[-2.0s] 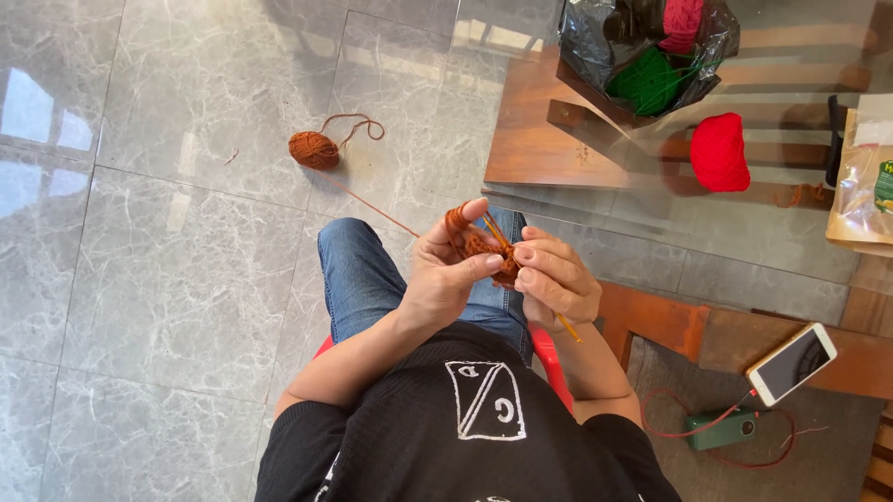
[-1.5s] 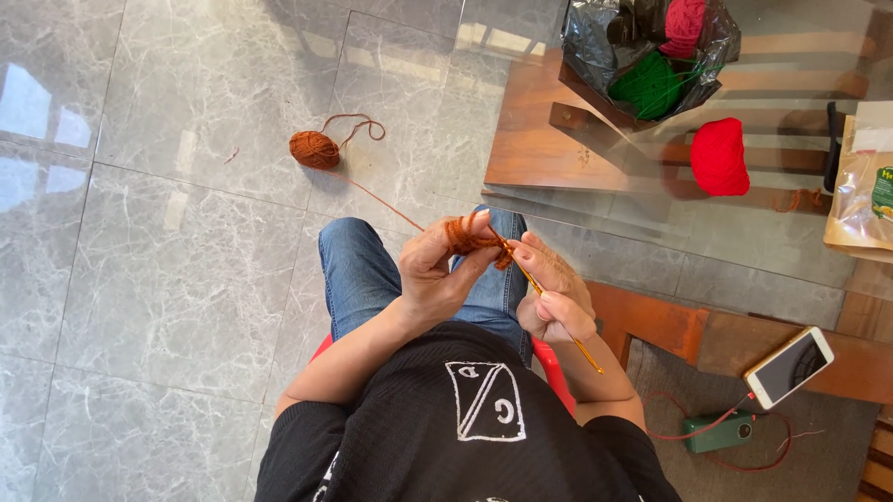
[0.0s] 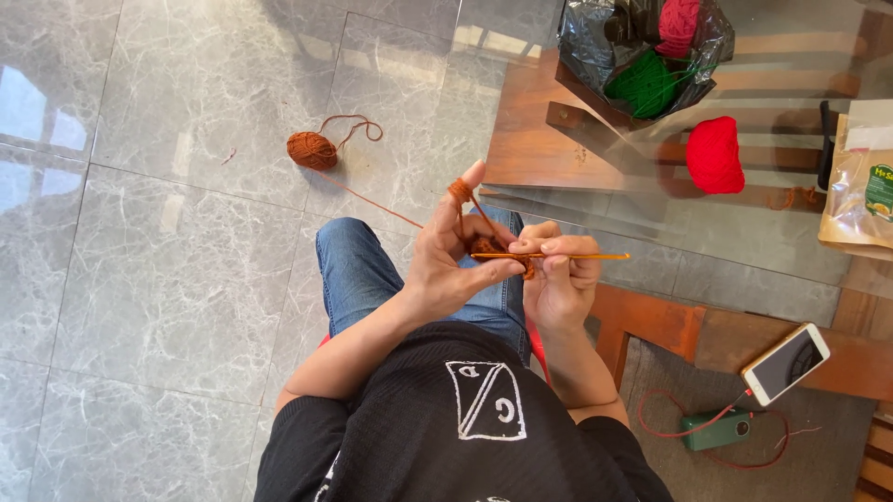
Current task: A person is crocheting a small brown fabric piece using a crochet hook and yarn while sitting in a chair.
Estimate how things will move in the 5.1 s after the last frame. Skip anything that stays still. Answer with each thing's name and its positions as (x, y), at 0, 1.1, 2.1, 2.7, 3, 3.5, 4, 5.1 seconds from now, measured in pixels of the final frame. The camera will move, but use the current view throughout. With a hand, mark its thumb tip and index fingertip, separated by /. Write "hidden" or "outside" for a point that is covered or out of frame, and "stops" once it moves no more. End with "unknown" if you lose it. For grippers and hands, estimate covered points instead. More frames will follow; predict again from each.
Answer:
golden crochet hook: (551, 257) (571, 281) (580, 318) (567, 267) (543, 258) (558, 246) (561, 273) (601, 279)
small brown crocheted piece: (500, 254) (492, 273) (473, 287) (497, 262) (505, 250) (517, 250) (524, 259) (510, 274)
left hand: (521, 266)/(475, 165) (503, 286)/(476, 177) (488, 284)/(523, 226) (518, 260)/(509, 225) (525, 249)/(494, 199) (513, 255)/(490, 190) (522, 261)/(506, 205) (508, 276)/(513, 244)
right hand: (562, 256)/(550, 251) (563, 286)/(561, 281) (572, 322)/(570, 326) (575, 269)/(574, 267) (535, 262)/(536, 258) (562, 249)/(564, 242) (565, 296)/(553, 278) (602, 286)/(597, 278)

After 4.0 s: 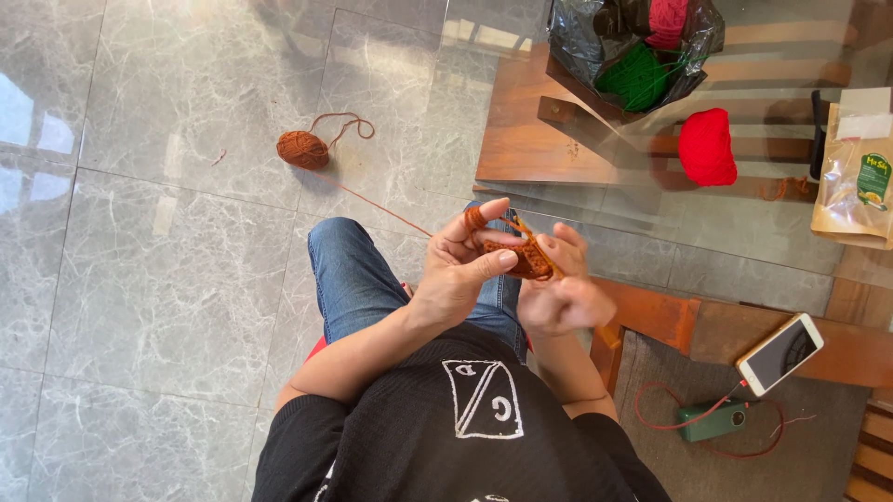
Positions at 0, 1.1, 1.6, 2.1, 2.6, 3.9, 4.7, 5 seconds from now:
golden crochet hook: (558, 272) (599, 278) (549, 316) (542, 278) (530, 276) (546, 239) (558, 264) (527, 278)
small brown crocheted piece: (520, 258) (507, 274) (497, 248) (498, 249) (487, 241) (512, 250) (509, 260) (500, 261)
left hand: (519, 259)/(502, 203) (505, 276)/(509, 243) (515, 249)/(508, 217) (524, 259)/(504, 200) (507, 249)/(487, 194) (517, 257)/(499, 221) (522, 265)/(487, 170) (516, 264)/(475, 165)
right hand: (562, 295)/(551, 277) (600, 285)/(595, 277) (528, 302)/(533, 315) (526, 281)/(524, 276) (518, 282)/(514, 278) (562, 238)/(556, 236) (562, 273)/(560, 266) (514, 284)/(518, 292)

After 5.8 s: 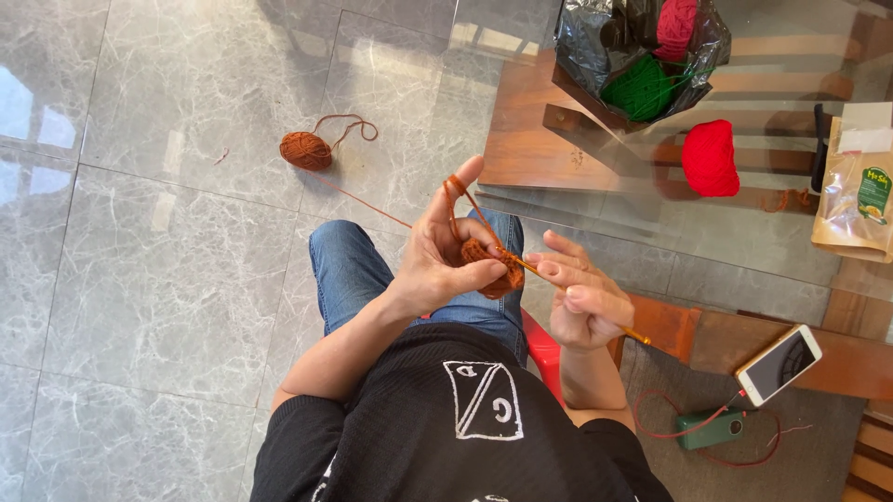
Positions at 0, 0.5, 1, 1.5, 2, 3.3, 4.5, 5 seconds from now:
golden crochet hook: (576, 297) (595, 304) (582, 316) (613, 287) (596, 259) (509, 228) (534, 244) (566, 254)
small brown crocheted piece: (493, 269) (481, 285) (486, 258) (486, 280) (482, 268) (483, 276) (490, 278) (507, 278)
left hand: (510, 277)/(475, 159) (494, 285)/(521, 214) (507, 267)/(521, 217) (504, 291)/(525, 239) (508, 281)/(517, 236) (472, 256)/(473, 240) (478, 282)/(479, 235) (491, 268)/(484, 242)
right hand: (573, 305)/(568, 299) (602, 314)/(591, 306) (565, 317)/(565, 315) (619, 289)/(612, 285) (604, 262)/(600, 257) (519, 243)/(508, 247) (539, 241)/(526, 247) (575, 257)/(562, 257)

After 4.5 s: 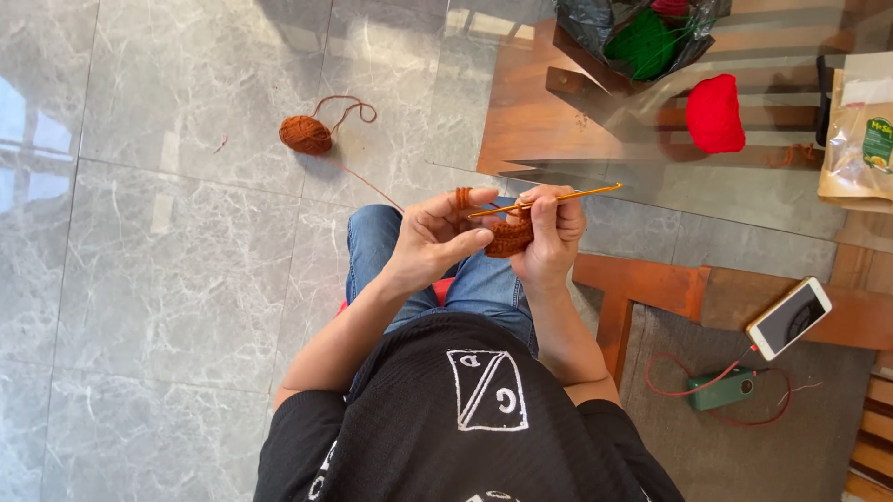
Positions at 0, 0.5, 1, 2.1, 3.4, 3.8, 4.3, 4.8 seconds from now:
golden crochet hook: (546, 201) (578, 211) (558, 224) (579, 277) (578, 251) (597, 268) (599, 302) (578, 334)
small brown crocheted piece: (504, 236) (520, 236) (518, 258) (494, 262) (507, 277) (506, 290) (505, 290) (506, 276)
left hand: (493, 237)/(492, 190) (505, 225)/(497, 199) (440, 245)/(463, 213) (523, 266)/(489, 190) (513, 282)/(498, 201) (512, 296)/(513, 226) (509, 298)/(508, 216) (519, 287)/(515, 223)
right hand: (551, 197)/(538, 205) (587, 213)/(573, 215) (563, 220)/(544, 228) (568, 277)/(565, 274) (582, 256)/(566, 253) (595, 279)/(577, 273) (572, 308)/(562, 296) (545, 328)/(545, 313)

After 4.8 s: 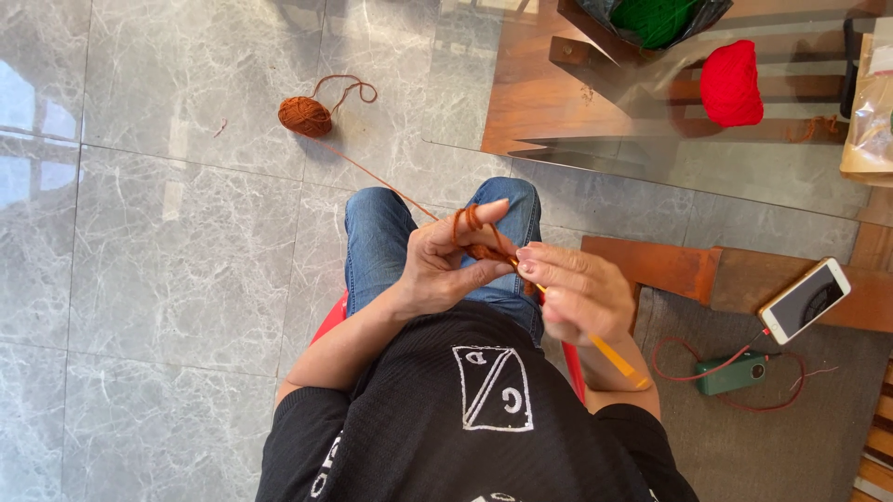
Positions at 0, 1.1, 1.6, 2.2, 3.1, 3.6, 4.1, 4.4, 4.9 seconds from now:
golden crochet hook: (575, 321) (605, 277) (553, 287) (546, 286) (582, 296) (610, 252) (580, 253) (567, 266) (595, 264)
small brown crocheted piece: (500, 261) (509, 254) (503, 247) (506, 253) (514, 247) (518, 259) (530, 248) stops
left hand: (514, 272)/(509, 204) (520, 262)/(511, 209) (535, 260)/(499, 185) (528, 265)/(498, 175) (521, 254)/(501, 185) (524, 264)/(520, 201) (532, 254)/(516, 195) (534, 250)/(523, 190) (533, 254)/(518, 183)
right hand: (540, 314)/(541, 299) (580, 280)/(567, 267) (526, 282)/(530, 273) (528, 296)/(529, 283) (564, 306)/(563, 283) (622, 256)/(600, 252) (580, 254)/(567, 246) (549, 270)/(547, 258) (584, 268)/(571, 256)

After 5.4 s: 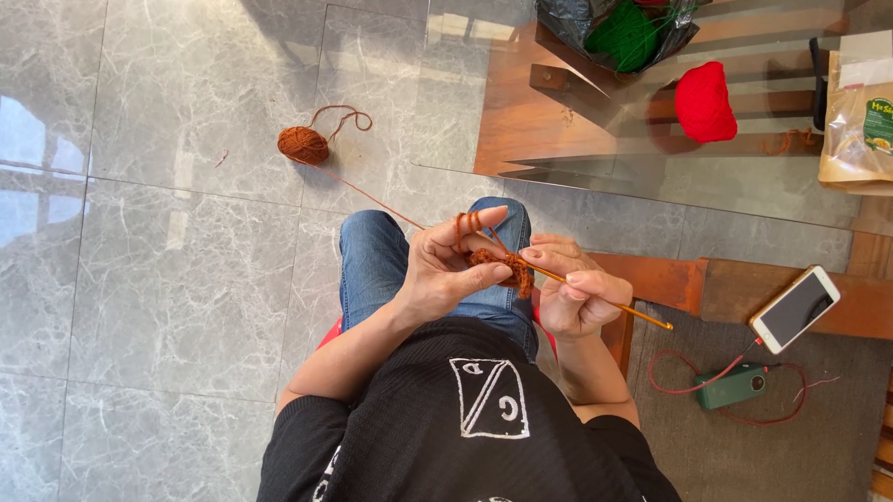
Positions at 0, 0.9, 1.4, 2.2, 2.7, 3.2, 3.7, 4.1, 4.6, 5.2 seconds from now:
golden crochet hook: (589, 293) (581, 322) (596, 306) (599, 277) (592, 324) (597, 270) (574, 257) (572, 254) (536, 274) (553, 256)
small brown crocheted piece: (505, 268) (490, 276) (494, 284) (500, 299) (506, 286) (501, 302) (495, 252) (495, 252) (486, 249) (510, 250)
left hand: (512, 274)/(504, 210) (501, 262)/(515, 250) (508, 275)/(508, 259) (512, 279)/(512, 262) (509, 264)/(515, 273) (515, 282)/(508, 265) (509, 258)/(493, 215) (512, 261)/(490, 210) (501, 253)/(468, 191) (481, 273)/(489, 263)
right hand: (578, 302)/(571, 281) (551, 314)/(547, 305) (583, 303)/(573, 290) (596, 278)/(588, 279) (564, 324)/(566, 307) (599, 274)/(588, 272) (572, 258)/(568, 254) (572, 257)/(564, 251) (513, 268)/(515, 269) (547, 258)/(544, 251)

